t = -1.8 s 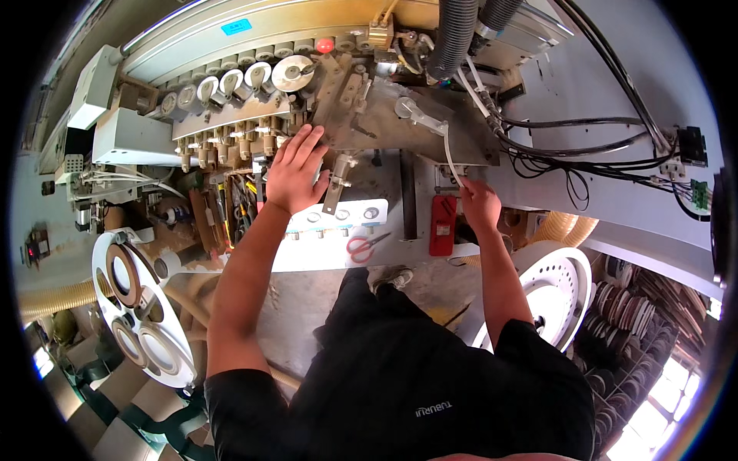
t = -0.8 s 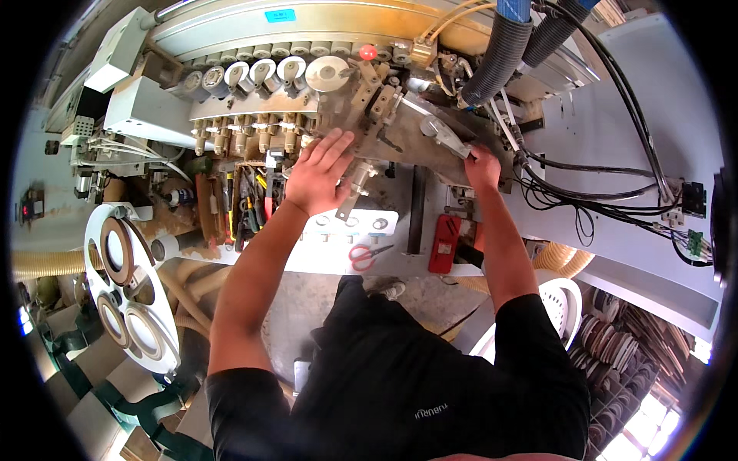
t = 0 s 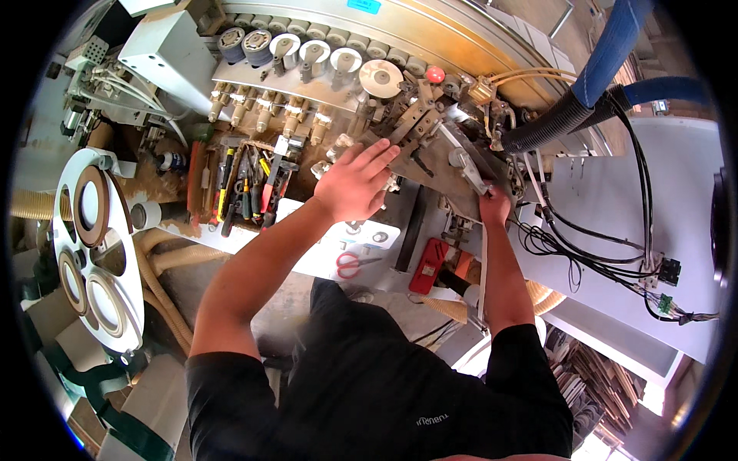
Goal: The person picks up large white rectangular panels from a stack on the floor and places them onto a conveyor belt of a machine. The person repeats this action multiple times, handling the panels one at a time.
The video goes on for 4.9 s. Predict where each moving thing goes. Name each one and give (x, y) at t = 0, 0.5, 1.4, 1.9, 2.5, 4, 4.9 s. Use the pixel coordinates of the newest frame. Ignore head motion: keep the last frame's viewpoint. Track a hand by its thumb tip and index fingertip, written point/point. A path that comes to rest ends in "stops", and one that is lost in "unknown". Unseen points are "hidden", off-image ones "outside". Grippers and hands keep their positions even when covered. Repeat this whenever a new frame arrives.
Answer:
white edge banding strip: (484, 225) (488, 229) (497, 228) (501, 230) (501, 234) (498, 229) hidden
left hand: (380, 190)/(388, 173) (384, 195)/(387, 175) (383, 193)/(386, 177) (385, 191)/(388, 174) (386, 193)/(388, 174) (395, 115)/(402, 79) (431, 455)/(429, 453)
right hand: (481, 192)/(485, 186) (484, 197)/(490, 197) (493, 197)/(500, 198) (499, 207)/(504, 208) (499, 204)/(505, 207) (404, 393)/(403, 388) (379, 432)/(371, 426)

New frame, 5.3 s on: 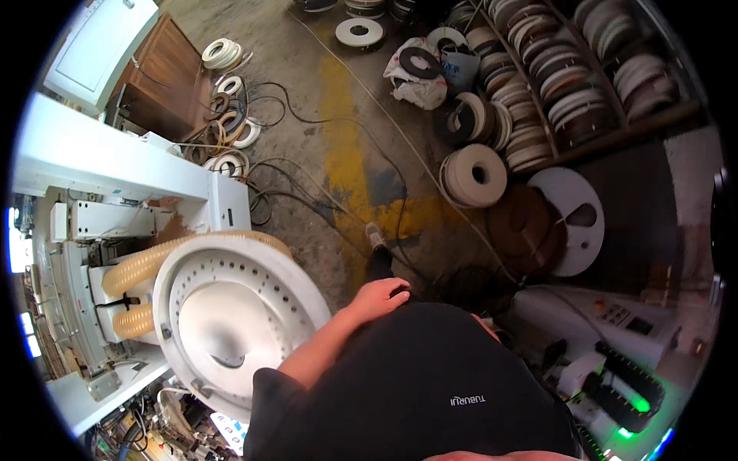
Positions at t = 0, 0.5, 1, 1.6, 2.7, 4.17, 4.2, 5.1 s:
left hand: (405, 296)/(406, 286) (406, 138)/(405, 140) (270, 128)/(273, 129) (258, 41)/(260, 44) (226, 24)/(226, 28) (133, 43)/(135, 43) (132, 44)/(135, 44) (141, 61)/(141, 61)
right hand: (465, 322)/(463, 324) (465, 214)/(464, 219) (419, 55)/(419, 58) (357, 6)/(359, 10) outside (158, 17)/(159, 18) (157, 19)/(159, 20) (101, 101)/(105, 100)

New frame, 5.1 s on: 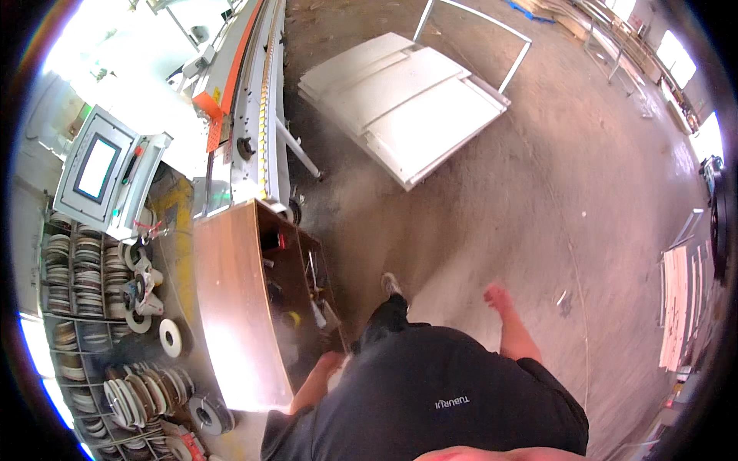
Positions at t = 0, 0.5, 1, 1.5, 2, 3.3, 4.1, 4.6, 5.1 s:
wide white panel: (434, 127) (434, 127) (434, 127) (431, 130) (419, 112) (285, 161) (246, 185) (250, 175) (260, 46)
left hand: (339, 350)/(344, 352) (344, 226)/(347, 229) (337, 242)/(336, 246) (378, 194)/(378, 198) (384, 155)/(385, 161) (284, 269)/(291, 261) (285, 288)/(299, 285) (281, 246)/(292, 243) (188, 254)/(184, 257)
right hand: (492, 286)/(484, 291) (460, 235)/(456, 246) (427, 179)/(424, 189) (433, 171)/(423, 184) (418, 171)/(406, 182) (337, 138)/(338, 144) (291, 148)/(292, 159) (289, 121)/(290, 134) (350, 136)/(355, 143)

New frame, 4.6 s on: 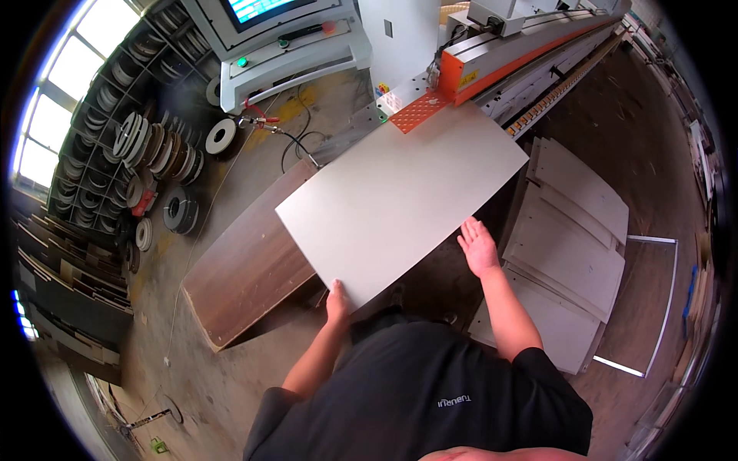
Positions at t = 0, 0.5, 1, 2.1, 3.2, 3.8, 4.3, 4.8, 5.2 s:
wide white panel: (398, 196) (564, 89) (564, 89) (564, 89) (564, 89) (564, 89) (564, 89) hidden hidden
air blow gun with hose: (261, 122) (261, 122) (254, 125) (468, 325) (417, 336) (289, 184) (254, 118) (264, 121) (264, 121)
left hand: (338, 281)/(349, 282) (272, 173)/(268, 168) (265, 129)/(262, 129) (456, 328)/(458, 317) (409, 336)/(411, 323) (296, 186)/(296, 182) (256, 121)/(252, 119) (419, 230)/(422, 232) (456, 311)/(451, 313)
right hand: (482, 223)/(470, 219) (490, 292)/(487, 291) (484, 362)/(485, 363) (453, 402)/(455, 401) (482, 382)/(476, 383) (491, 319)/(486, 326) (482, 345)/(477, 352) (454, 355)/(448, 360) (442, 388)/(435, 391)

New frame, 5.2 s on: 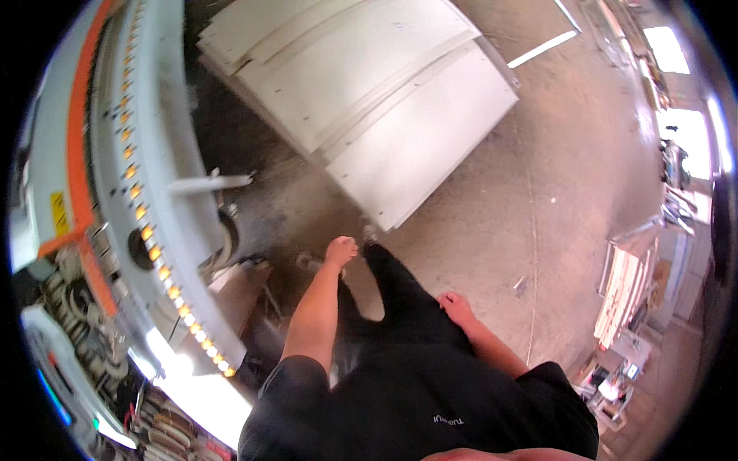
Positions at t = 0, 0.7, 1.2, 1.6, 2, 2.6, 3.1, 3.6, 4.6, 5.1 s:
narrow white panel: (424, 138) (425, 144) (368, 240) (334, 305) (244, 378) (219, 458) (197, 460) (177, 427) hidden hidden
white drilled panel with sticker: hidden hidden (439, 100) (439, 100) (439, 100) (439, 100) (439, 100) (439, 100) (439, 100) (415, 136)
left hand: (355, 239)/(356, 242) (362, 233)/(358, 234) (289, 352)/(304, 351) (283, 399)/(298, 393) (299, 417)/(300, 409) (318, 435)/(329, 427) (313, 430)/(320, 425) (285, 412)/(294, 408) (324, 321)/(328, 322) (368, 205)/(369, 210)
right hand: (440, 297)/(441, 302) (445, 278)/(444, 283) (424, 210)/(417, 219) (410, 221)/(402, 229) (308, 263)/(311, 269) (240, 342)/(258, 336) (215, 322)/(235, 320) (194, 270)/(209, 269) (393, 297)/(403, 275) (429, 295)/(433, 286)

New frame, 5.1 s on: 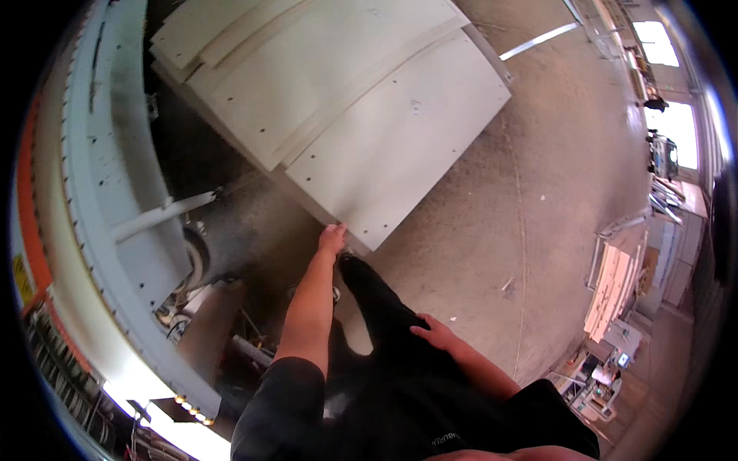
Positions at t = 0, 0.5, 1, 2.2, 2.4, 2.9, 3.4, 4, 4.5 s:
white drilled panel with sticker: (398, 138) (395, 147) (346, 211) (226, 294) (216, 330) (206, 368) (201, 366) (198, 363) (173, 328)
left hand: (344, 224)/(345, 229) (339, 236)/(338, 239) (279, 337)/(285, 337) (285, 443)/(286, 434) (302, 456)/(302, 447) outside/(310, 451) (305, 460)/(309, 447) (309, 456)/(318, 450) (286, 446)/(292, 437)
right hand: (413, 328)/(418, 314) (412, 325)/(416, 319) (418, 258)/(410, 263) (292, 319)/(294, 314) (262, 360)/(270, 354) (240, 406)/(238, 391) (241, 418)/(232, 392) (231, 424)/(218, 391) (179, 371)/(175, 338)

